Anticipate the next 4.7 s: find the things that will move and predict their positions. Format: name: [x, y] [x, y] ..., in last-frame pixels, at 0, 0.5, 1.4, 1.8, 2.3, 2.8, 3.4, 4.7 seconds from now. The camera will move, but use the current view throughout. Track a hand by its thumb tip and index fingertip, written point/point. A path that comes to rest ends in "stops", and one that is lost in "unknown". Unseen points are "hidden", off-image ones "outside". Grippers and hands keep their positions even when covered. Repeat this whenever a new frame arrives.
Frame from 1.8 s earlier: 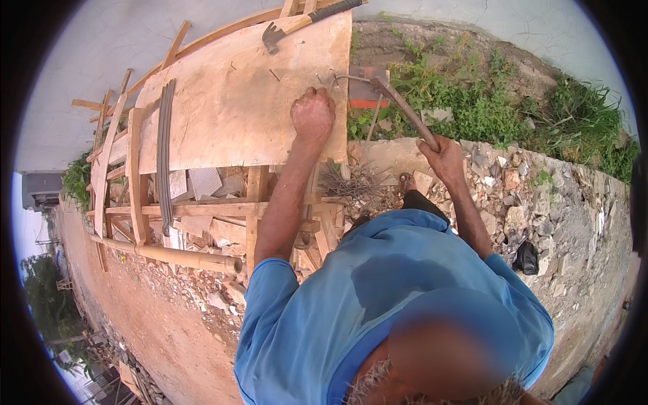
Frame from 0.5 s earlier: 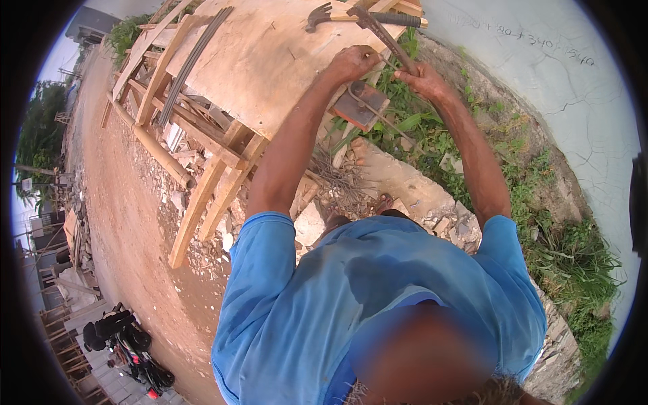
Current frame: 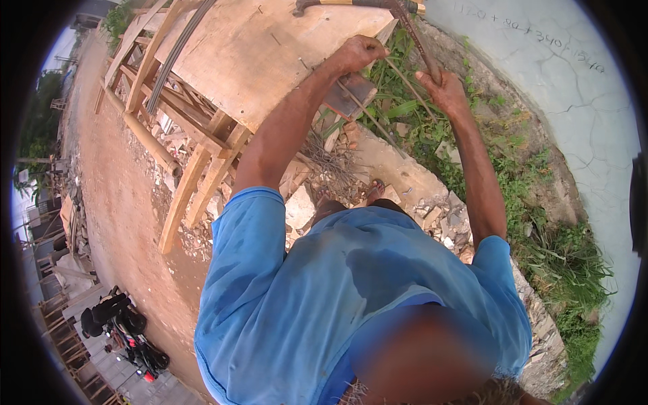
rusty rebar bending lever: [429, 63] [458, 119] [451, 107] [451, 111] [447, 152] [415, 190] [426, 200] [384, 217]
thin steel rebar rod: [356, 65] [363, 69] [366, 72] [366, 71] [374, 73] [391, 69] stops
left hand: [389, 54]/[383, 55] [393, 58]/[389, 57] [399, 61]/[389, 58] [398, 62]/[390, 58] [397, 56]/[389, 55] [407, 50]/[404, 47] [413, 49]/[409, 48] [419, 54]/[411, 52]
right hand: [414, 75]/[424, 76] [471, 128]/[478, 137] [449, 107]/[468, 117] [445, 112]/[461, 115] [439, 148]/[457, 172] [410, 185]/[421, 209] [412, 192]/[432, 200] [377, 212]/[387, 221]

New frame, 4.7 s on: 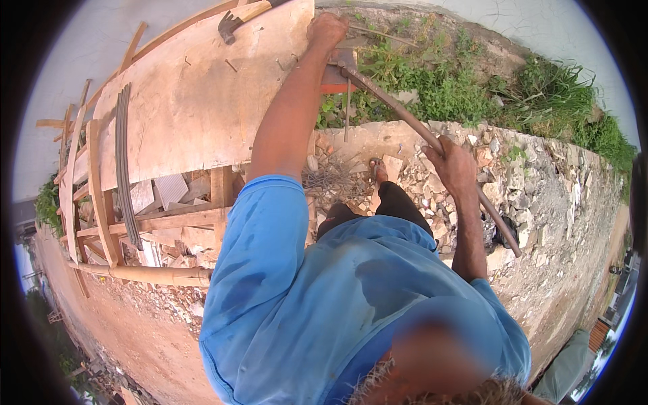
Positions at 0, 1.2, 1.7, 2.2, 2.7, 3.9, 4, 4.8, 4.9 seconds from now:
rusty rebar bending lever: [437, 147] [439, 113] [432, 139] [443, 158] [436, 160] [353, 14] [354, 48] [355, 69] [361, 65]
thin steel rebar rod: [334, 49] [327, 57] [328, 52] [332, 44] [331, 50] [318, 37] [324, 40] [322, 66] [323, 66]
left hand: [347, 18]/[336, 23] [339, 26]/[333, 29] [345, 20]/[337, 23] [342, 15]/[334, 18] [347, 19]/[339, 21] [320, 1]/[327, 18] [319, 15]/[321, 33] [344, 36]/[330, 41] [346, 36]/[330, 42]
right hand: [430, 147]/[441, 149] [435, 118]/[441, 115] [420, 135]/[430, 134] [445, 167]/[456, 177] [438, 180]/[452, 187] [397, 33]/[398, 31] [386, 50]/[384, 44] [372, 79]/[367, 74] [382, 74]/[378, 67]

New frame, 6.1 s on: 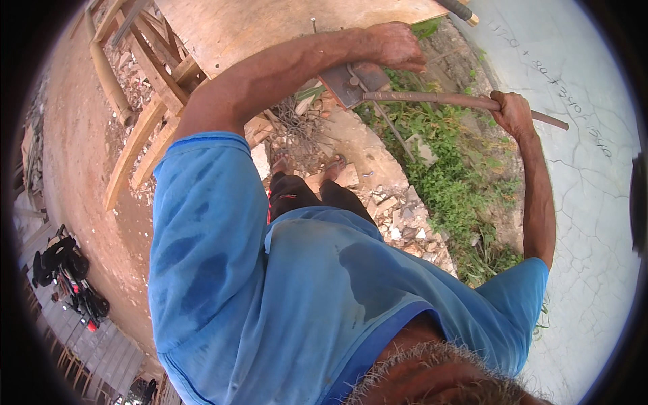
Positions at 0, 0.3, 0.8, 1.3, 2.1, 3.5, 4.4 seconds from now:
rusty rebar bending lever: [466, 100] [465, 108] [462, 122] [470, 122] [470, 114] [418, 194] [406, 200]
thin steel rebar rod: [356, 73] [355, 73] [352, 67] [357, 64] [357, 65] [383, 62] [384, 63]
left hand: [422, 71]/[411, 59] [422, 71]/[410, 60] [422, 74]/[411, 63] [425, 76]/[418, 66] [425, 73]/[414, 61] [441, 70]/[442, 58] [439, 69]/[439, 56]
right hand: [491, 105]/[496, 104] [487, 113]/[491, 113] [482, 129]/[486, 130] [491, 128]/[495, 129] [494, 121]/[499, 123] [416, 217]/[418, 220] [403, 224]/[403, 225]

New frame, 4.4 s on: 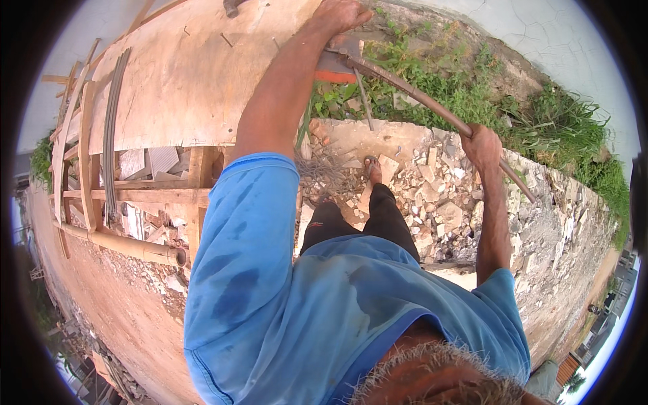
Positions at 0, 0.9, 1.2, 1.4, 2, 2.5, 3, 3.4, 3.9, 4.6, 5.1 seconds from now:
rusty rebar bending lever: [448, 115] [433, 162] [430, 167] [439, 145] [453, 93] [457, 149] [432, 171] [411, 167] [433, 174] [442, 29] [417, 47]
thin steel rebar rod: [332, 49] [340, 45] [335, 49] [327, 51] [338, 61] [344, 142] hidden hidden hidden hidden hidden
thin steel rebar rod: hidden hidden hidden hidden hidden hidden hidden hidden [105, 126] [298, 58] [347, 60]
left hand: [367, 15]/[356, 10] [372, 10]/[362, 7] [370, 14]/[361, 9] [368, 16]/[358, 12] [394, 8]/[380, 11] [351, 149]/[348, 146] [379, 182]/[372, 178] [117, 142]/[121, 141] [103, 160]/[100, 162] [258, 64]/[255, 55] [309, 54]/[301, 46]
right hand: [464, 132]/[465, 134] [432, 173]/[446, 187] [421, 183]/[441, 193] [438, 161]/[455, 172] [456, 128]/[460, 139] [462, 171]/[469, 180] [441, 190]/[447, 193] [427, 179]/[434, 184] [434, 184]/[441, 193] [436, 59]/[434, 60] [435, 86]/[440, 89]

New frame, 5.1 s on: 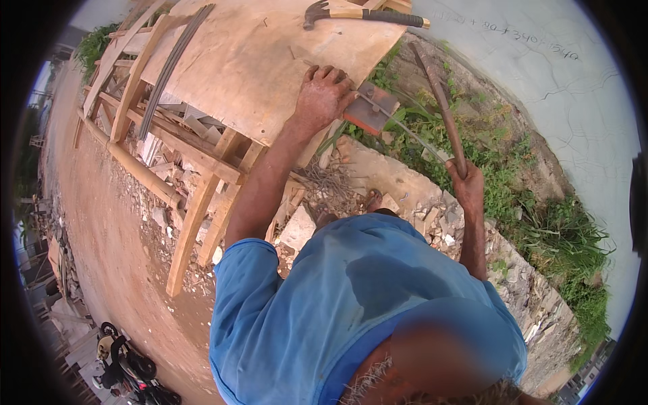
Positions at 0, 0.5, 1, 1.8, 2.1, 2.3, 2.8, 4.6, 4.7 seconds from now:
rusty rebar bending lever: [450, 124] [438, 118] [433, 116] [471, 147] [468, 126] [464, 113] [463, 118] [417, 230] [414, 232]
thin steel rebar rod: [383, 111] [374, 107] [371, 105] [388, 122] [387, 120] [388, 122] [389, 123] [360, 139] [359, 138]
left hand: [353, 94]/[351, 84] [356, 99]/[352, 92] [351, 94]/[347, 87] [353, 90]/[351, 81] [353, 91]/[350, 80] [353, 88]/[348, 80] [353, 87]/[348, 79] [311, 187]/[321, 193] [310, 185]/[320, 192]
right hand: [447, 164]/[452, 167] [445, 162]/[452, 164] [439, 161]/[444, 161] [479, 166]/[488, 165] [479, 138]/[488, 138] [477, 119]/[484, 117] [476, 123]/[478, 123] [409, 222]/[421, 228] [408, 222]/[419, 228]

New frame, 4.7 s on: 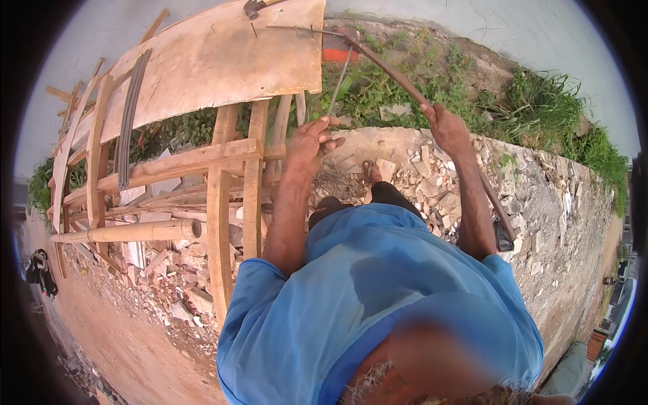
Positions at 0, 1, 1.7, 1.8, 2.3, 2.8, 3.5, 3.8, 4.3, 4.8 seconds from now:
rusty rebar bending lever: [435, 114] [376, 62] [388, 19] [380, 20] [376, 35] [371, 41] [413, 52] [403, 36] [398, 28] [403, 30]
thin steel rebar rod: [349, 51] [361, 36] [333, 7] [328, 16] [328, 35] [330, 42] [344, 49] stops
left hand: [328, 117]/[339, 122] [353, 130]/[357, 140] [288, 36]/[282, 27] [286, 45]/[281, 38] [292, 63]/[287, 58] [297, 54]/[293, 48] stops
right hand: [426, 105]/[435, 113] [367, 76]/[368, 85] [375, 30]/[369, 36] [371, 35]/[369, 40] [367, 45]/[370, 49] [364, 50]/[370, 55] [421, 57]/[424, 58] [413, 37]/[412, 34] [405, 25]/[405, 21] [407, 26]/[409, 23]

